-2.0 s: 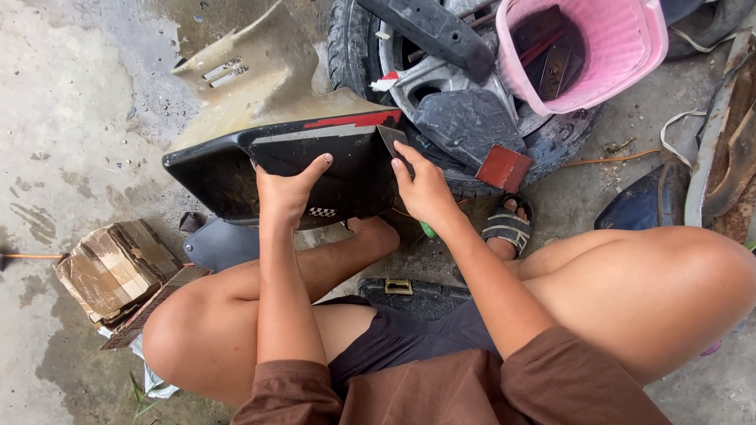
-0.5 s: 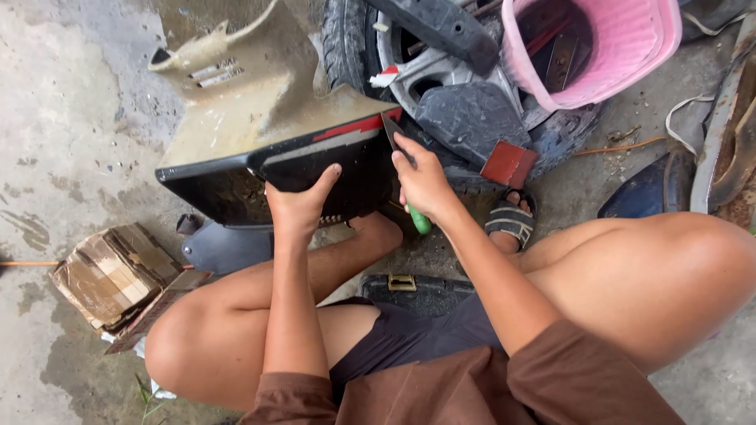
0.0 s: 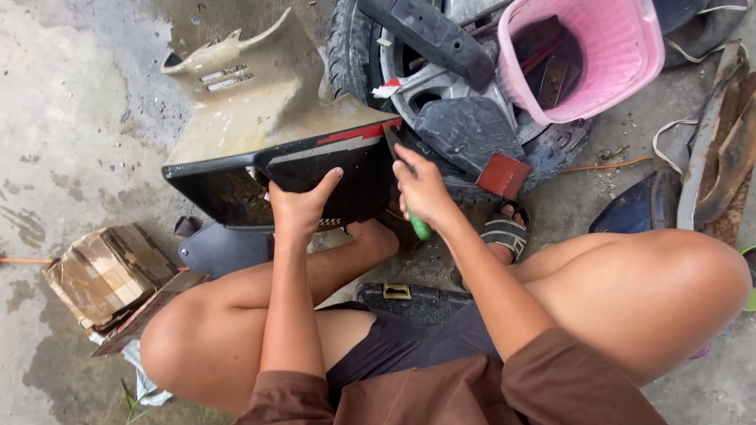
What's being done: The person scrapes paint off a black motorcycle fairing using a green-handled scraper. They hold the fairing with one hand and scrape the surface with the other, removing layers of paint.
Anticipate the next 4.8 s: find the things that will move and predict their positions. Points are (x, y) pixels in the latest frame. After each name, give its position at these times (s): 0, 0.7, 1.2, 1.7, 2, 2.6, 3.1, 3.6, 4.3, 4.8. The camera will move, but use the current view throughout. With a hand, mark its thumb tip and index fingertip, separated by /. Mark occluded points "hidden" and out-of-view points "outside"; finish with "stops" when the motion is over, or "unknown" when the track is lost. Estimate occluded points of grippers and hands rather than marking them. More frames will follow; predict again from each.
black and beige motorcycle fairing: (278, 137) (281, 131) (277, 126) (276, 125) (279, 134) (284, 134) (283, 144) (284, 155) (285, 152) (277, 145)
green-handled metal scraper: (405, 177) (411, 170) (412, 167) (414, 164) (410, 173) (418, 163) (413, 168) (418, 170) (411, 162) (422, 163)
left hand: (341, 168)/(299, 151) (339, 169)/(294, 151) (336, 166)/(290, 144) (332, 156)/(284, 133) (339, 169)/(296, 150) (339, 170)/(303, 152) (344, 186)/(308, 165) (351, 198)/(326, 180) (346, 193)/(329, 180) (342, 180)/(316, 167)

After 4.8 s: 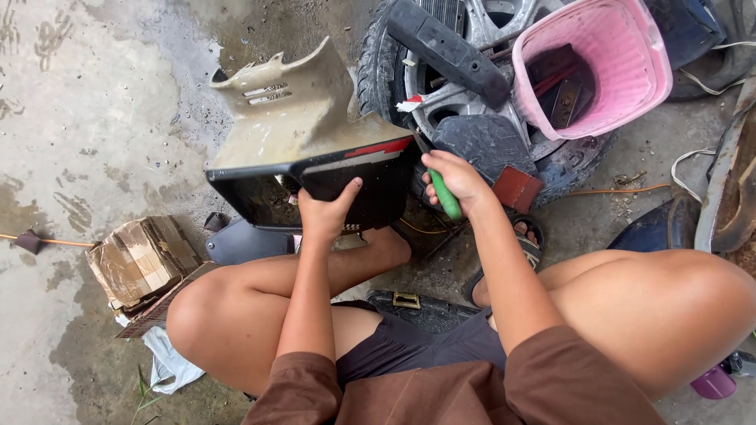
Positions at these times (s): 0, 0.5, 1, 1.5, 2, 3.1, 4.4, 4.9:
black and beige motorcycle fairing: (305, 148) (304, 128) stops
green-handled metal scraper: (436, 174) (437, 181) (435, 176) (435, 172) (433, 174) (429, 171) (425, 159) (437, 174)
left hand: (360, 183)/(337, 170) (325, 140)/(291, 140) (330, 143)/(309, 137) (334, 142)/(319, 142) (336, 142)/(321, 145) stops
right hand: (423, 155)/(430, 152) (417, 182)/(423, 159) (415, 170)/(422, 151) (417, 163)/(425, 146) (417, 165)/(425, 148) (416, 157)/(425, 146) (412, 144)/(414, 127) (426, 168)/(424, 151)

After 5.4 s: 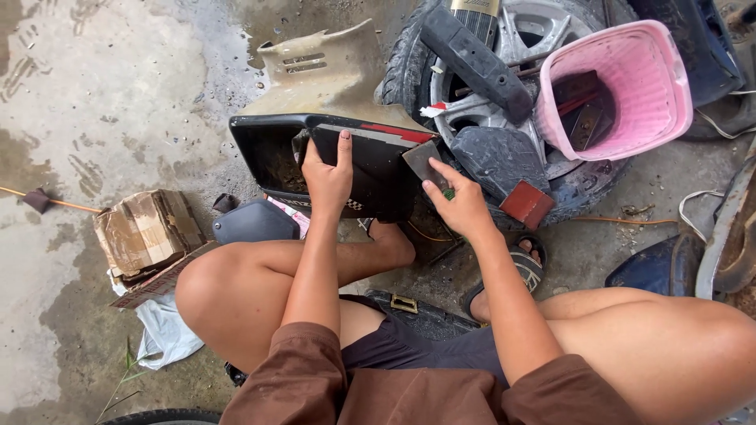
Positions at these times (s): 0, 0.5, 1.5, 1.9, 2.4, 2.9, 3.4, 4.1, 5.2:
green-handled metal scraper: (443, 188) (417, 202) (415, 201) (416, 189) (414, 197) (414, 190) (401, 194) (403, 185) (413, 152)
left hand: (345, 130)/(337, 133) (361, 138)/(352, 137) (364, 137)/(356, 143) (365, 135)/(357, 145) (361, 134)/(355, 146) (353, 123)/(351, 154) (348, 122)/(347, 157) (337, 128)/(346, 161) (368, 182)/(328, 129)
right hand: (428, 184)/(431, 158) (408, 190)/(414, 168) (406, 186)/(414, 167) (406, 177)/(415, 158) (406, 185)/(412, 165) (397, 182)/(405, 159) (390, 184)/(399, 162) (390, 174)/(398, 152) (397, 160)/(392, 138)

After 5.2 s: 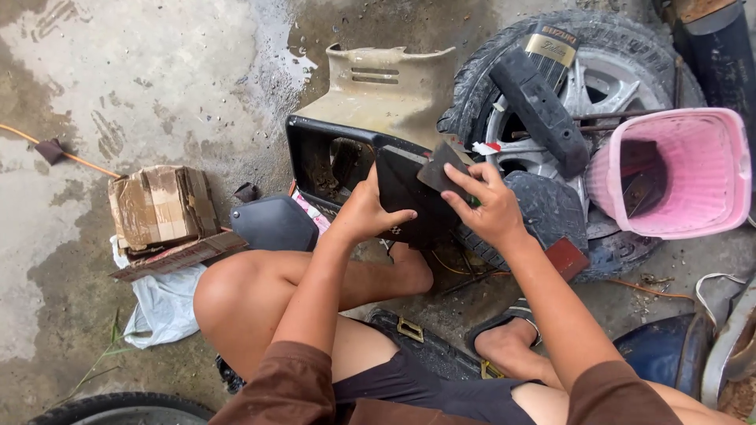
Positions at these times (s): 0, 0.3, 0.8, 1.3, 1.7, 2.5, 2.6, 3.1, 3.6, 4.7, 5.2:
green-handled metal scraper: (465, 188) (471, 189) (455, 183) (471, 193) (470, 193) (463, 191) (462, 191) (457, 192) (455, 206) (445, 210) (433, 210)
left hand: (417, 210)/(384, 147) (415, 210)/(395, 156) (412, 210)/(397, 160) (413, 209)/(396, 162) stops
right hand: (447, 192)/(447, 169) (453, 192)/(449, 170) (441, 190)/(437, 168) (455, 198)/(449, 175) (455, 196)/(449, 175) (447, 197)/(446, 173) (446, 196)/(445, 172) (440, 195)/(441, 172) (437, 205)/(441, 182) (429, 205)/(436, 180) (419, 205)/(429, 181)

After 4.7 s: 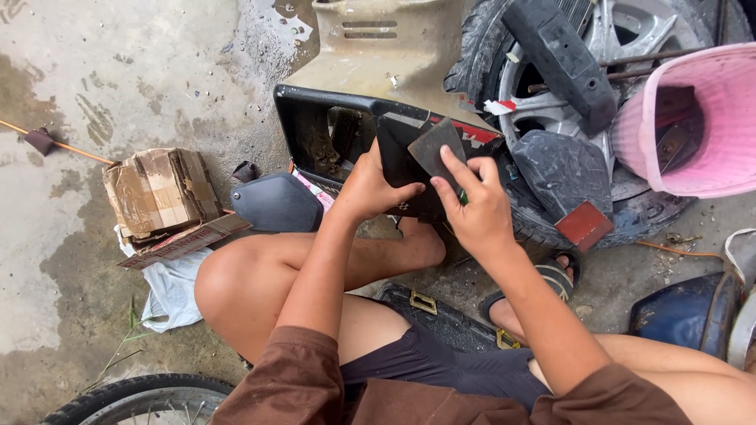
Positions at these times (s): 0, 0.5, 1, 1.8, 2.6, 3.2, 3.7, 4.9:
black and beige motorcycle fairing: (376, 106) (379, 105) (378, 106) (379, 106) (379, 107) (388, 113) (395, 126) (395, 123)
green-handled metal scraper: (456, 183) (443, 184) (451, 172) (441, 169) (469, 146) (496, 188) (523, 164) (394, 80)
left hand: (420, 184)/(403, 138) (425, 185)/(404, 138) (423, 187)/(402, 138) (427, 185)/(405, 133) (423, 185)/(403, 136) (391, 131)/(371, 119) (401, 151)/(396, 94) (391, 171)/(387, 71)
right hand: (439, 178)/(445, 151) (428, 179)/(437, 152) (432, 168)/(437, 140) (421, 167)/(420, 137) (446, 137)/(453, 106) (504, 186)/(500, 164) (508, 198)/(500, 171) (377, 84)/(364, 28)

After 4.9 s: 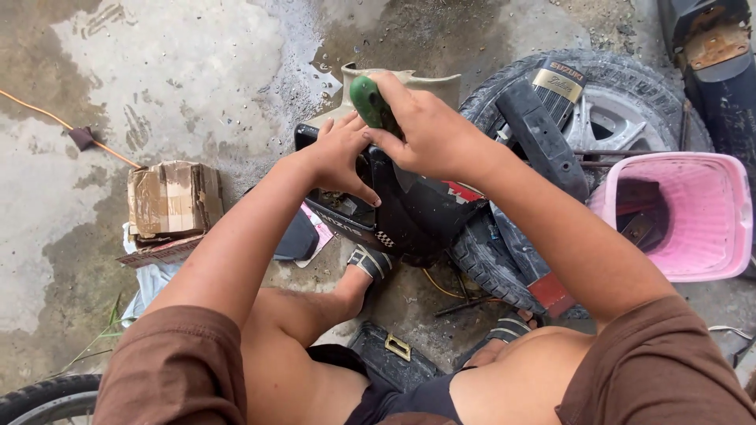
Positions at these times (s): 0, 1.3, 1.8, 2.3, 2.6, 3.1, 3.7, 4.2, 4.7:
green-handled metal scraper: (387, 132) (419, 147) (420, 124) (420, 121) (417, 122) (428, 116) (426, 137) (428, 126) (435, 134)
left hand: (380, 208)/(389, 126) (376, 205)/(393, 129) (377, 205)/(396, 131) (377, 206)/(397, 132) (377, 205)/(395, 131) (377, 207)/(396, 133) (381, 207)/(413, 132) stops
right hand: (373, 134)/(369, 91) (398, 147)/(399, 114) (404, 132)/(406, 102) (407, 124)/(408, 94) (402, 121)/(404, 86) (411, 123)/(410, 89) (409, 134)/(412, 97) (414, 125)/(414, 88) (419, 131)/(418, 97)

